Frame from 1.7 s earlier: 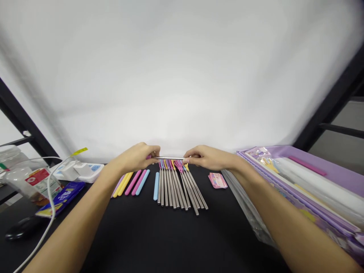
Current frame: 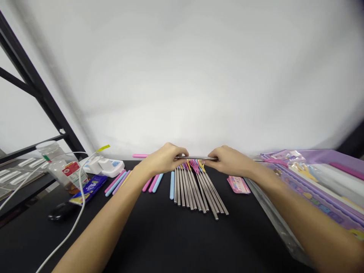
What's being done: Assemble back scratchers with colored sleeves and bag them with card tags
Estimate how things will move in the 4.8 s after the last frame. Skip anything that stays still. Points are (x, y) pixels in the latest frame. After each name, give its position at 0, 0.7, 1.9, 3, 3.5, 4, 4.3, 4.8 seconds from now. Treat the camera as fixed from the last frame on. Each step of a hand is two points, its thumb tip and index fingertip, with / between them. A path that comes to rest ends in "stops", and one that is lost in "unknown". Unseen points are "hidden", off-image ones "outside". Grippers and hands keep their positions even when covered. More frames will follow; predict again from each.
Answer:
pink telescopic back scratcher: (206, 158) (190, 149) (175, 144) (167, 147) (191, 146) (196, 154) (199, 157) (206, 158)
left hand: (187, 159)/(189, 160) (190, 153)/(186, 152) (165, 144)/(163, 145) (178, 150)/(176, 151) (169, 147)/(161, 147) (184, 157)/(180, 158) (188, 157)/(180, 163) (182, 162)/(174, 167)
right hand: (201, 163)/(218, 167) (208, 158)/(226, 160) (222, 155)/(239, 157) (213, 157)/(229, 159) (224, 150)/(236, 155) (211, 157)/(222, 162) (213, 157)/(221, 161) (214, 161)/(223, 165)

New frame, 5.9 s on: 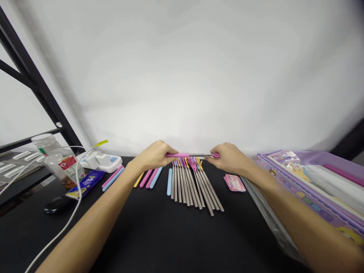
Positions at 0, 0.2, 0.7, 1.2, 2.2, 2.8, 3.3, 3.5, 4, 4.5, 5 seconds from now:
pink telescopic back scratcher: (195, 155) (196, 155) (197, 158) (196, 154) (182, 147) (175, 146) (165, 143) (167, 143) (150, 137) (170, 139) (185, 143)
left hand: (177, 158)/(169, 163) (180, 157)/(171, 164) (194, 162)/(190, 164) (188, 155)/(188, 156) (186, 153)/(187, 147) (181, 153)/(179, 150) (187, 150)/(183, 147) (175, 146)/(171, 147) (178, 142)/(173, 144) (170, 144)/(168, 142) (165, 145)/(162, 142)
right hand: (206, 157)/(220, 162) (206, 159)/(220, 161) (203, 161)/(219, 163) (202, 159)/(210, 160) (200, 152)/(220, 160) (205, 153)/(213, 160) (200, 153)/(221, 156) (211, 152)/(227, 157) (214, 150)/(229, 155) (217, 149)/(234, 154) (211, 153)/(228, 157)

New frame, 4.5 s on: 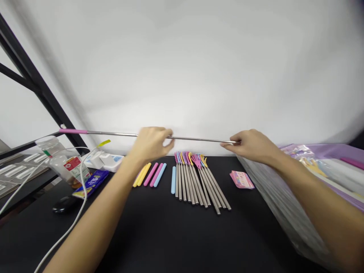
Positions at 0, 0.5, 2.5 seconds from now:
pink telescopic back scratcher: (173, 137) (188, 141) (195, 154)
left hand: (172, 142)/(170, 141) (168, 143)/(164, 141) (180, 155)/(179, 159)
right hand: (222, 146)/(241, 150) (216, 150)/(234, 153) (212, 157)/(216, 163)

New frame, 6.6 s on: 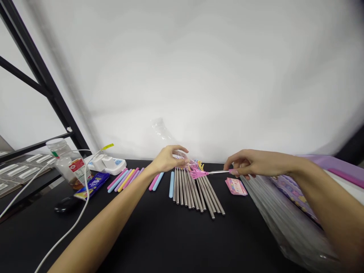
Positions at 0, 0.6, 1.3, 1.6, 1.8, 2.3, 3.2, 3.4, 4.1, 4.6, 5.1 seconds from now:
pink telescopic back scratcher: (224, 171) (222, 162) (197, 155) (190, 149) (192, 147) (186, 144) (190, 147) (194, 149) (192, 150) (193, 149) (199, 163)
long clear plastic bag: (172, 143) (182, 151) (179, 145) (180, 144) (190, 146) (185, 142) (189, 144) (193, 147) (192, 146) (193, 145) (198, 159)
left hand: (192, 160)/(190, 154) (194, 161)/(191, 150) (183, 142)/(183, 140) (197, 145)/(195, 145) (210, 152)/(207, 152) (205, 156)/(193, 149) (211, 167)/(202, 156) (209, 164)/(206, 161) (199, 152)/(195, 147) (213, 180)/(206, 153) (193, 142)/(192, 136)
right hand: (232, 175)/(227, 175) (229, 165)/(225, 164) (233, 184)/(223, 169) (220, 173)/(221, 161) (215, 171)/(221, 157) (208, 170)/(214, 161) (209, 177)/(210, 174) (211, 184)/(214, 179) (211, 180)/(217, 175) (214, 178)/(219, 172) (221, 190)/(214, 176)

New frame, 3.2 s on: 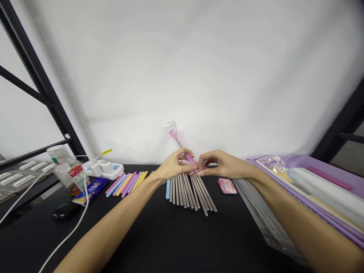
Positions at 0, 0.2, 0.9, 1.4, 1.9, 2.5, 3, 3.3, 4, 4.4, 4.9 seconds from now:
pink telescopic back scratcher: (183, 151) (186, 153) (185, 154) (186, 153) (191, 166) (200, 208) (202, 234) (202, 236) stops
long clear plastic bag: (182, 149) (186, 151) (185, 150) (186, 150) (191, 162) (207, 211) (207, 226) stops
pink card tag: (228, 186) (228, 186) (228, 186) (228, 186) (228, 186) (228, 186) (226, 185) (226, 185) (226, 185) (226, 186) (220, 168)
left hand: (201, 169)/(194, 159) (200, 166)/(198, 163) (191, 156)/(187, 151) (203, 181)/(197, 156) (185, 146)/(185, 141) (192, 158)/(186, 145) (209, 184)/(203, 156) (211, 187)/(205, 157) stops
right hand: (199, 177)/(201, 174) (201, 183)/(204, 179) (202, 180)/(207, 176) (204, 179)/(210, 173) (211, 189)/(206, 177) (222, 192)/(220, 182) (233, 195)/(225, 179) (231, 195)/(225, 179) (231, 194)/(223, 180) (233, 195)/(222, 180) (223, 175)/(216, 165)

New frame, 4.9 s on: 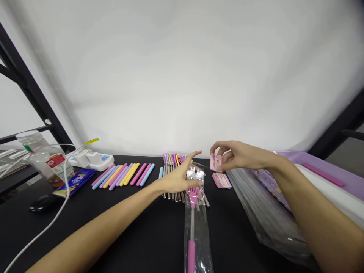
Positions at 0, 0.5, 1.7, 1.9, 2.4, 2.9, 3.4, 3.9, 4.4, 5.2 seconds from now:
pink telescopic back scratcher: (192, 234) (191, 234) (190, 228) (189, 228) (188, 231) (188, 230) (188, 228) (207, 211) (279, 169) hidden
long clear plastic bag: (197, 225) (196, 225) (195, 222) (195, 222) (194, 224) (194, 224) (195, 222) (212, 207) (278, 168) hidden
pink card tag: (216, 162) (205, 163) (204, 162) (203, 165) (205, 168) (204, 168) (202, 167) (193, 148) (239, 127) hidden
left hand: (206, 185)/(202, 153) (205, 184)/(198, 149) (207, 187)/(205, 184) (207, 187)/(205, 184) (208, 190)/(206, 186) (208, 188)/(208, 182) (207, 187)/(208, 179) (204, 162)/(201, 159) (235, 150)/(231, 149) (241, 167)/(243, 170)
right hand: (219, 170)/(212, 159) (207, 169)/(207, 167) (205, 163)/(204, 167) (205, 164)/(204, 165) (205, 165)/(199, 163) (203, 162)/(201, 163) (204, 165)/(205, 167) (201, 164)/(211, 162) (266, 162)/(267, 158) (251, 153)/(251, 152)

